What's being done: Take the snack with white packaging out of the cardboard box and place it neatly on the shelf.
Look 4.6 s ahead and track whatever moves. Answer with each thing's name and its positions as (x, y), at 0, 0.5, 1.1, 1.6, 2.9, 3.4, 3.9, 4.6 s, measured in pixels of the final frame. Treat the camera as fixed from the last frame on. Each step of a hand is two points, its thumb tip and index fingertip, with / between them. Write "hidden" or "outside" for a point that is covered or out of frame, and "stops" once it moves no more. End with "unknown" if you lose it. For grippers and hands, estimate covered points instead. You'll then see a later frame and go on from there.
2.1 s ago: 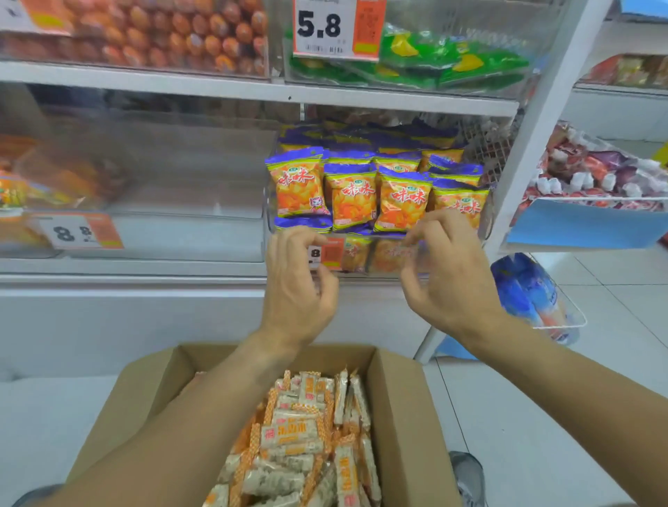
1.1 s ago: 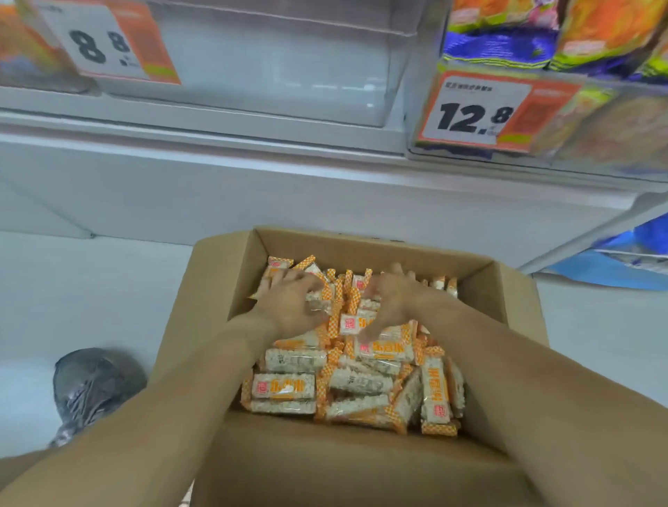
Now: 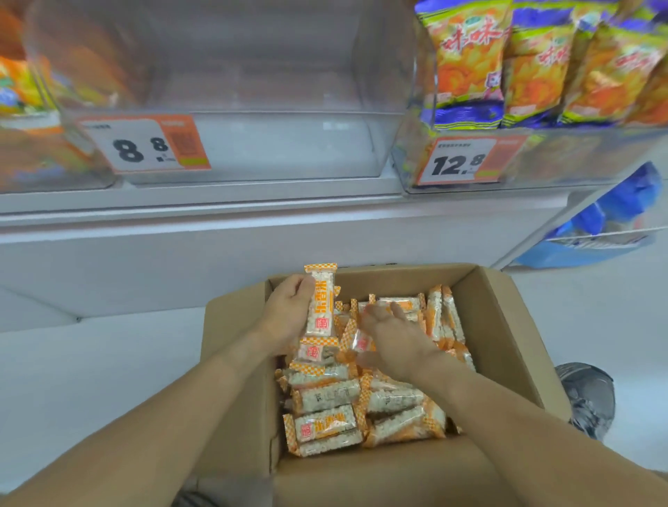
bunch of white and orange rice snack bars: (326, 308) (313, 276) (301, 250) (298, 256) (315, 221) (319, 240) (287, 260) (191, 65)
left hand: (314, 274)/(316, 297) (296, 231)/(294, 233) (297, 196)/(305, 196) (314, 192)/(328, 214) (296, 227)/(315, 198) unknown
right hand: (351, 358)/(362, 330) (330, 236)/(325, 269) (327, 231)/(306, 231) (300, 272)/(296, 245) (343, 230)/(332, 205) (344, 234)/(364, 191) (313, 280)/(288, 212) (185, 73)/(188, 33)

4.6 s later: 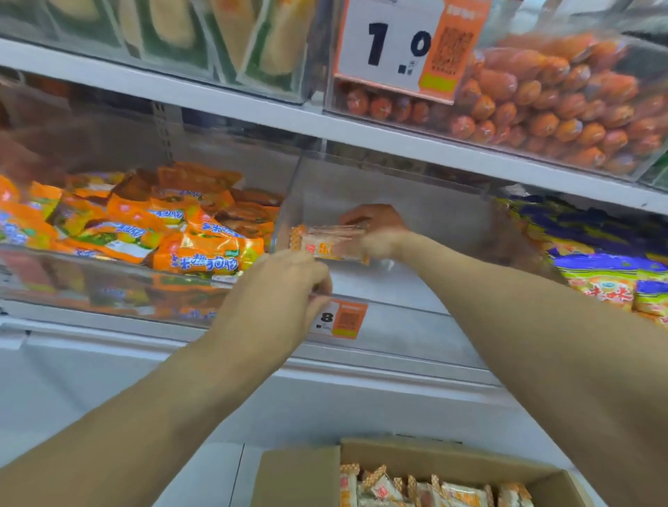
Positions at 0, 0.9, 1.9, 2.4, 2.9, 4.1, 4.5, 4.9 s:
bunch of white and orange rice snack bars: (334, 243) (326, 226) (321, 220) stops
bunch of white and orange rice snack bars: hidden hidden outside outside (431, 493) (401, 249) (322, 235) (317, 238)
left hand: (323, 302)/(324, 294) (316, 310)/(316, 300) outside outside outside (325, 303)/(303, 230) (309, 309)/(286, 218) (309, 304)/(279, 211)
right hand: (335, 252)/(341, 224) (328, 230)/(334, 210) outside outside (466, 491)/(481, 476) (400, 266)/(414, 239) (325, 247)/(331, 229) (324, 246)/(329, 227)

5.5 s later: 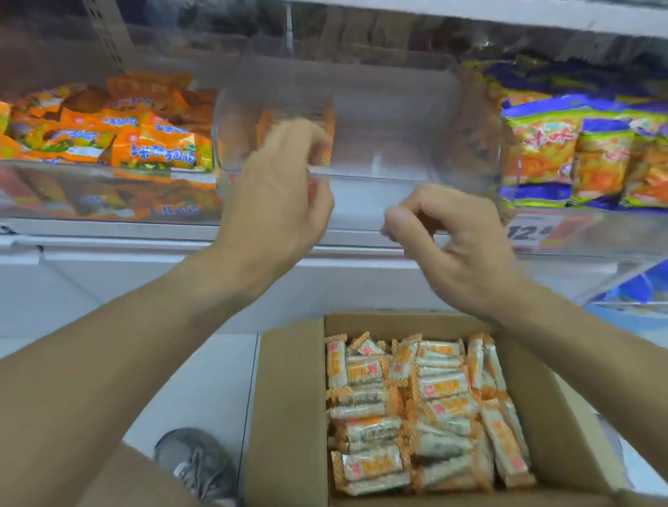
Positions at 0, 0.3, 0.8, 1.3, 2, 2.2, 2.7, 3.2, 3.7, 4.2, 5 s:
bunch of white and orange rice snack bars: hidden hidden (406, 466) (413, 449) (420, 325) (402, 319) (424, 299) (414, 308) (350, 147) (298, 165) (302, 182)
left hand: (320, 182)/(324, 148) (390, 386)/(386, 375) (379, 500)/(376, 466) (429, 460)/(402, 417) (409, 305)/(396, 302) (391, 301)/(399, 308) (397, 277)/(414, 283) (420, 323)/(427, 281) (274, 188)/(248, 125) (265, 204)/(232, 122) (274, 155)/(237, 88)
right hand: (391, 209)/(393, 236) (429, 421)/(424, 409) (452, 499)/(435, 455) (433, 431)/(431, 432) (465, 323)/(443, 313) (450, 346)/(448, 301) (446, 322)/(451, 284) (439, 346)/(425, 274) (352, 165)/(361, 135) (301, 169)/(309, 143) (315, 116)/(311, 109)

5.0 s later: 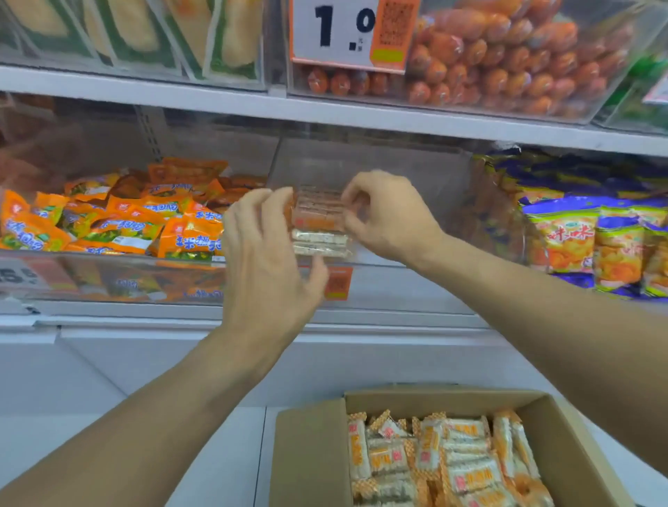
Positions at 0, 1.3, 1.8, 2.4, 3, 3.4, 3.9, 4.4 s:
bunch of white and orange rice snack bars: (319, 245) (319, 245) (319, 245) (319, 245) (319, 245) (319, 245) (321, 252) (323, 258)
bunch of white and orange rice snack bars: hidden outside (449, 479) (508, 390) (489, 379) (404, 235) (333, 249) (293, 303)
left hand: (316, 254)/(286, 197) outside (441, 491)/(430, 476) (497, 348)/(492, 376) (495, 406)/(483, 351) (325, 255)/(314, 221) (330, 268)/(327, 231) (292, 326)/(292, 283)
right hand: (348, 212)/(344, 205) outside (487, 460)/(492, 459) (534, 419)/(543, 373) (510, 405)/(488, 354) (409, 250)/(410, 222) (355, 250)/(343, 219) (353, 276)/(345, 257)

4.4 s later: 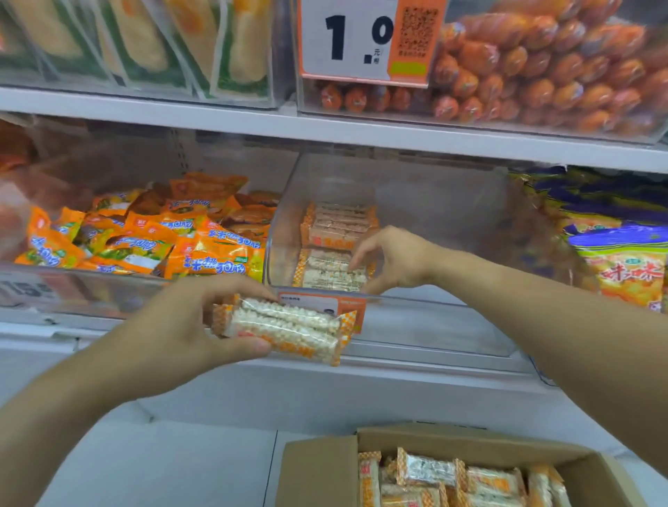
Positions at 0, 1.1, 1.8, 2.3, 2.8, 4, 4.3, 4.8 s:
bunch of white and orange rice snack bars: (332, 271) (339, 277) (343, 276) (335, 282) (339, 266) (351, 259) (356, 261) (351, 258)
bunch of white and orange rice snack bars: (284, 327) (315, 331) (316, 338) (314, 333) (312, 334) (346, 275) (357, 283) (352, 279)
left hand: (280, 353)/(285, 303) (304, 348)/(309, 307) (307, 352)/(312, 309) (305, 347)/(310, 308) (303, 346)/(306, 308) (336, 285)/(323, 253) (344, 294)/(328, 272) (337, 294)/(330, 248)
right hand: (360, 293)/(352, 271) (364, 295)/(349, 282) (359, 280)/(360, 268) (353, 312)/(339, 278) (354, 273)/(350, 251) (375, 270)/(378, 262) (386, 258)/(376, 259) (361, 281)/(363, 250)

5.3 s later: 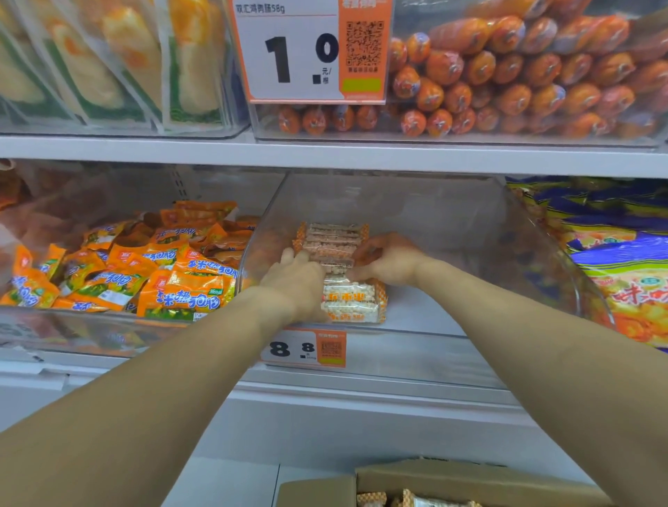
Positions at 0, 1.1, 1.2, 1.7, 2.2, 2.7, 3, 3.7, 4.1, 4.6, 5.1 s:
bunch of white and orange rice snack bars: (344, 280) (343, 277) (344, 277) (345, 276) (346, 270) (350, 265) (349, 262) (343, 266) (332, 273) (320, 303) (320, 303)
bunch of white and orange rice snack bars: (347, 304) (344, 302) (345, 302) (346, 302) (346, 296) (352, 289) (345, 286) (340, 290) (328, 297) (318, 336) (318, 336)
left hand: (332, 316)/(320, 276) (329, 324)/(325, 279) (329, 324)/(324, 280) (329, 327)/(323, 285) (316, 309)/(321, 265) (319, 296)/(326, 258) (304, 280)/(320, 259) (322, 295)/(324, 269) (322, 285)/(329, 262) (322, 283)/(329, 279) (363, 434)/(370, 433)
right hand: (345, 276)/(353, 260) (351, 248)/(371, 262) (352, 244)/(373, 266) (363, 281)/(363, 269) (355, 260)/(361, 269) (351, 264)/(363, 270) (344, 304)/(340, 275) (344, 302)/(361, 252) (355, 310)/(355, 275) (352, 300)/(379, 272) (398, 287)/(408, 289)

